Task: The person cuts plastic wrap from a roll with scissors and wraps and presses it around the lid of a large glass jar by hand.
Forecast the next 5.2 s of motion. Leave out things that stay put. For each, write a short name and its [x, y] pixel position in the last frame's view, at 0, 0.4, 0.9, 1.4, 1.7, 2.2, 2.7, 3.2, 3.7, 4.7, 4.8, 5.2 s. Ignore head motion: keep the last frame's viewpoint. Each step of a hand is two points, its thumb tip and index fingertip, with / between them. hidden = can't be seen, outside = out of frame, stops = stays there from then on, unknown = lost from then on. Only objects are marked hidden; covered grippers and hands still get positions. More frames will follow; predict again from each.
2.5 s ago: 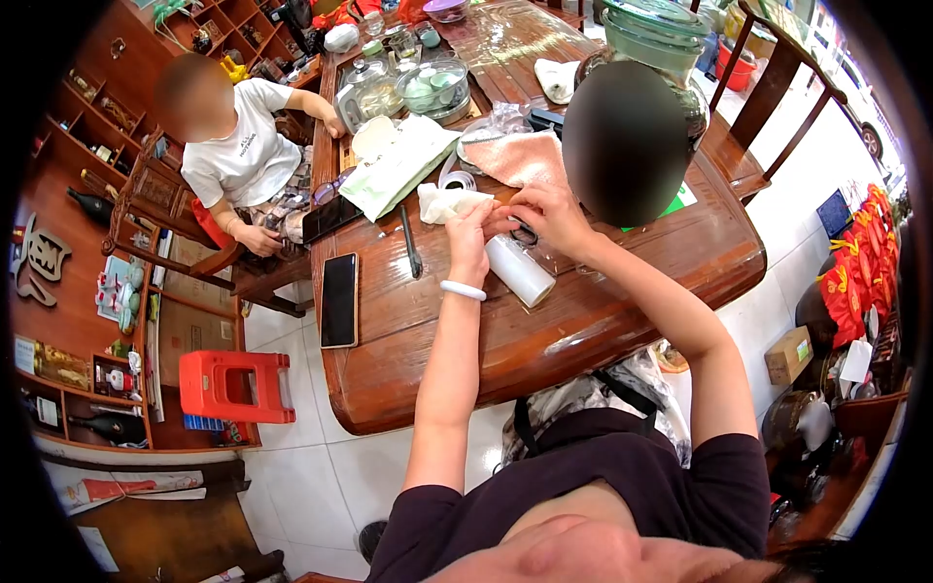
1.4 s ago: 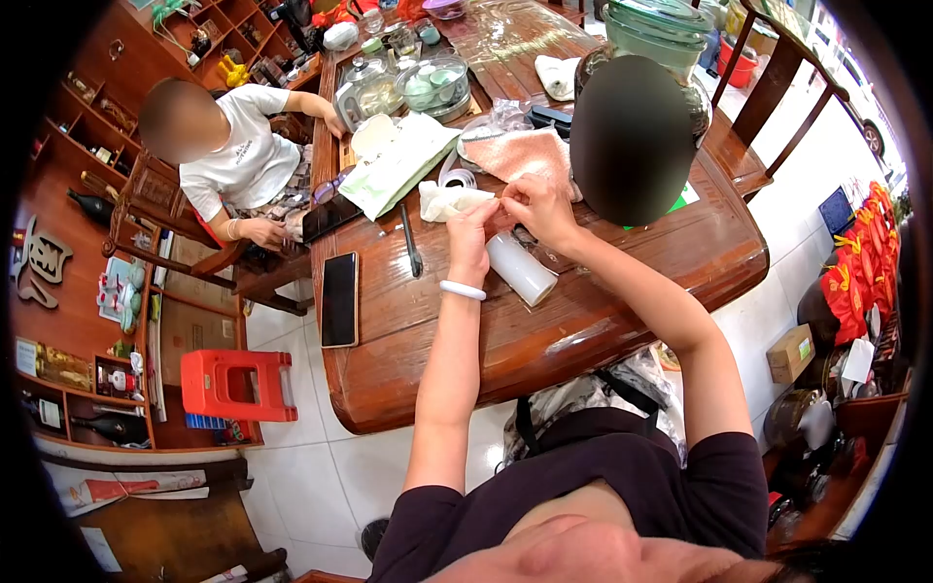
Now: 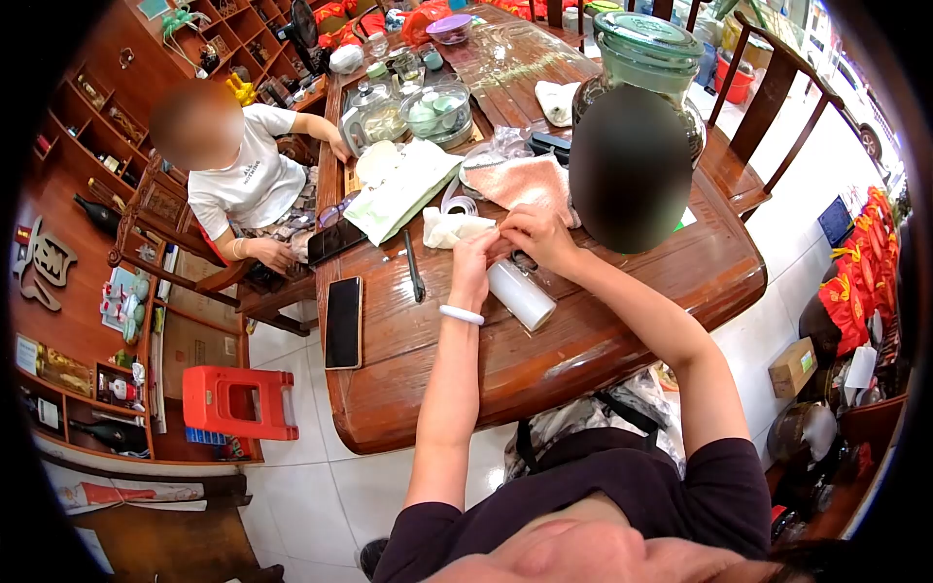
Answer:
left hand: [494, 230]/[507, 227] [496, 230]/[508, 229] [492, 225]/[516, 226] [511, 235]/[516, 230] [510, 233]/[518, 230] [516, 237]/[520, 235] [516, 234]/[521, 236] [512, 232]/[519, 233] stops
right hand: [508, 233]/[509, 229] [509, 233]/[504, 223] [515, 226]/[513, 221] [524, 227]/[523, 225] [520, 229]/[517, 228] [519, 226]/[522, 238] [519, 228]/[522, 242] [521, 226]/[526, 238] [472, 485]/[473, 495] [429, 501]/[430, 509] [428, 500]/[430, 507] [496, 471]/[502, 475]

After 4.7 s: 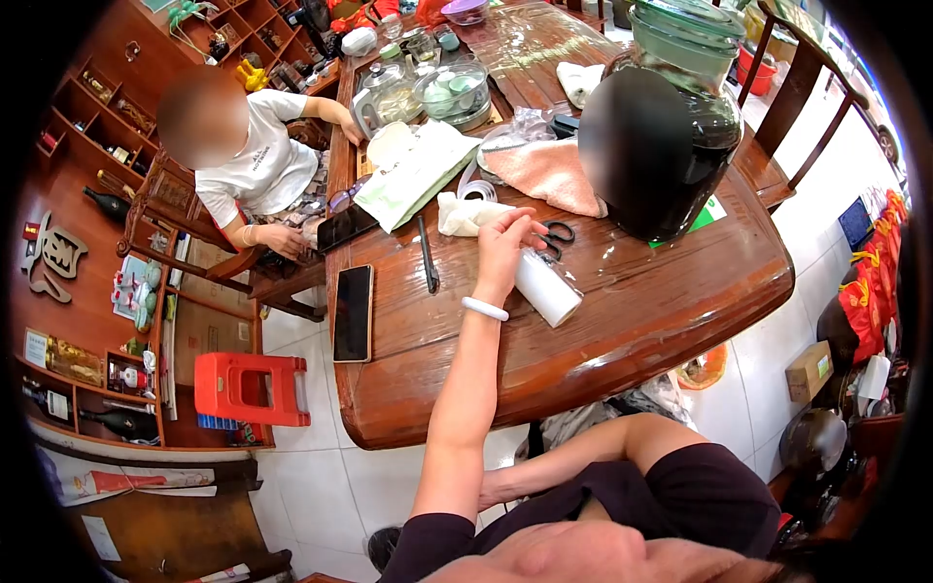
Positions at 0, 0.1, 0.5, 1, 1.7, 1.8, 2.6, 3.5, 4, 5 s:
right hand: [437, 500]/[439, 508] [436, 499]/[438, 506] [508, 471]/[514, 476] [712, 371]/[712, 375] [700, 362]/[701, 360] [701, 362]/[702, 358] [691, 265]/[670, 254] [581, 221]/[551, 228] [638, 265]/[623, 273] [625, 268]/[615, 274]

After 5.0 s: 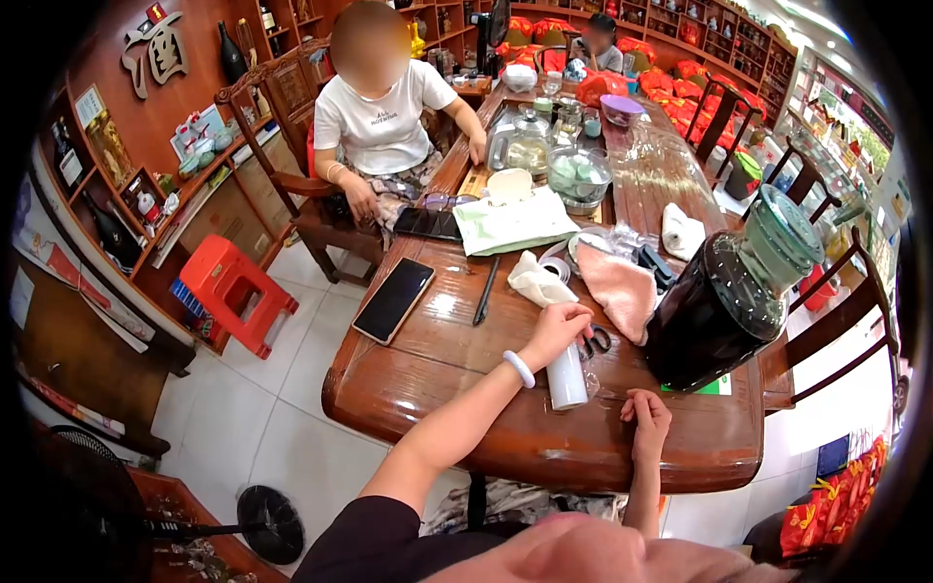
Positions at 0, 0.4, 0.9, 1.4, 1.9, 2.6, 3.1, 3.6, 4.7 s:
right hand: [639, 393]/[628, 394] [638, 393]/[628, 394] [637, 394]/[628, 393] [636, 396]/[627, 396] [635, 385]/[625, 385] [620, 374]/[612, 375] [813, 471]/[801, 445] [785, 474]/[777, 443] [844, 448]/[815, 387]

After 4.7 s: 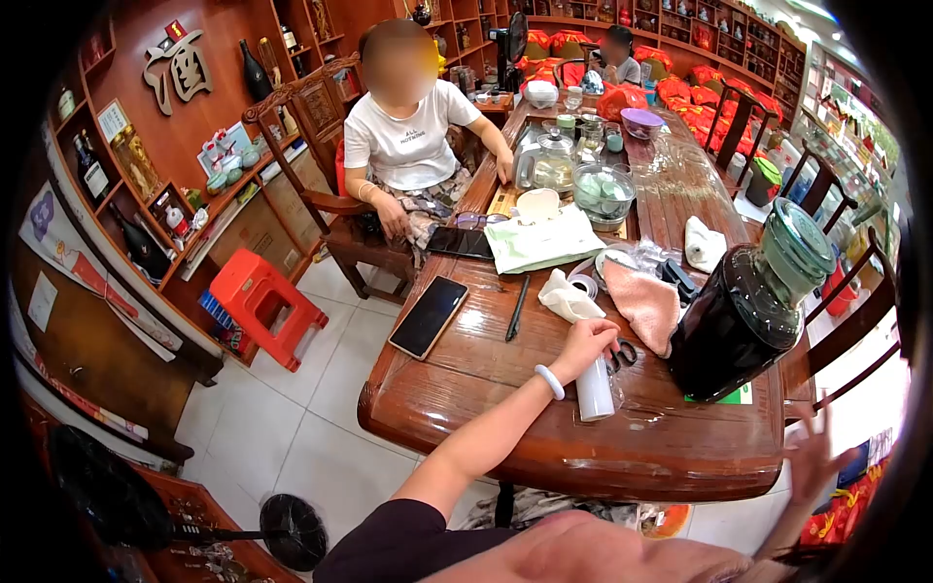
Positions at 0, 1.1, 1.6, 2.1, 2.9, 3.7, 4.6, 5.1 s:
roll of clear plastic wrap: [593, 386] [593, 386] [593, 386] [593, 386] [590, 387] [585, 384] [591, 415] [592, 418]
left hand: [615, 331]/[619, 333] [614, 330]/[618, 332] [614, 331]/[619, 332] [613, 327]/[617, 328] [613, 327]/[619, 327] [585, 370]/[575, 355] [611, 398]/[612, 390] [620, 406]/[620, 397]
right hand: [855, 451]/[829, 393] [654, 484]/[666, 465] [628, 524]/[631, 507] [605, 520]/[598, 508] [607, 360]/[606, 368] [614, 358]/[609, 363] [660, 394]/[647, 390] [660, 397]/[644, 394]

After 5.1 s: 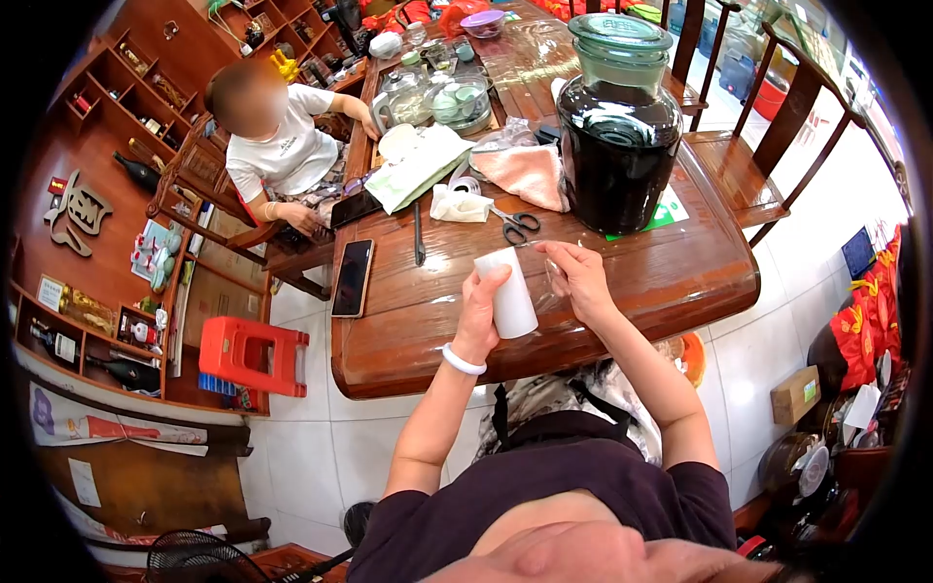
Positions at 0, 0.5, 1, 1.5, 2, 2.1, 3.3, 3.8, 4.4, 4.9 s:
roll of clear plastic wrap: [506, 293] [513, 281] [511, 247] [513, 79] outside outside [546, 39] [550, 49] [549, 55] [551, 63]
left hand: [505, 268]/[511, 262] [513, 253]/[529, 248] [517, 214]/[526, 215] [521, 36]/[527, 38] outside outside [556, 23]/[554, 8] [560, 37]/[555, 16] [560, 40]/[555, 20] [578, 58]/[556, 29]
right hand: [551, 245]/[537, 249] [550, 231]/[541, 238] [558, 185]/[546, 194] [576, 9]/[568, 8] outside outside outside/[593, 4] outside/[600, 5] stops

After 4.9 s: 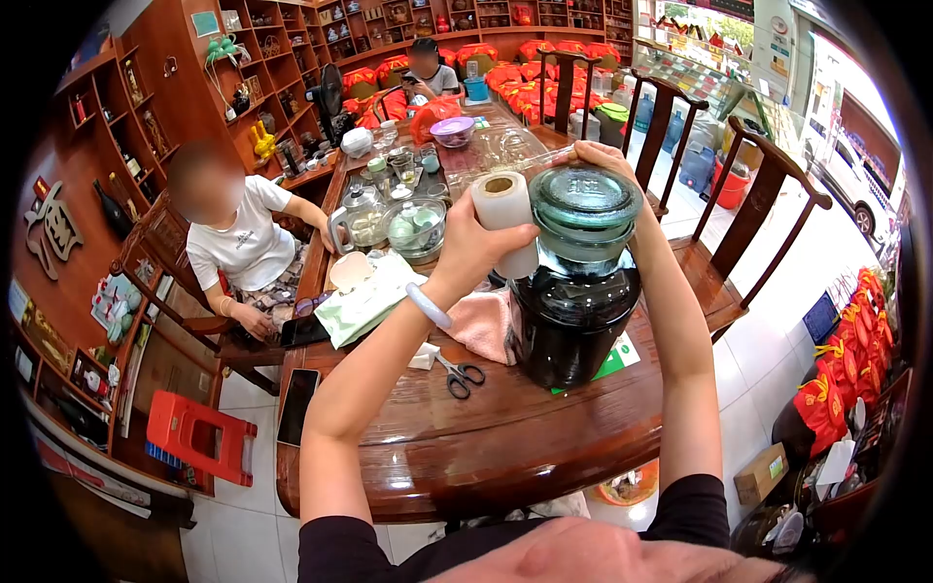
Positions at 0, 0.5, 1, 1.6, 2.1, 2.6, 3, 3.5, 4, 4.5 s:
roll of clear plastic wrap: [506, 224] [513, 235] [523, 249] [529, 256] [541, 261] [560, 274] [572, 272] [579, 258] [610, 264] [619, 270]
left hand: [533, 231]/[515, 188] [543, 246]/[519, 201] [550, 262]/[527, 199] [564, 269]/[533, 198] [571, 270]/[549, 219] [589, 286]/[544, 217] [601, 280]/[538, 211] [609, 291]/[558, 219] [560, 273]/[517, 206] [575, 287]/[523, 206]
right hand: [579, 142]/[564, 155] [587, 146]/[574, 159] [593, 151]/[577, 158] [667, 199]/[597, 177] [641, 226]/[600, 171] [630, 221]/[634, 187] [565, 322]/[598, 261] [572, 294]/[592, 267] [587, 291]/[632, 253] [592, 293]/[641, 255]

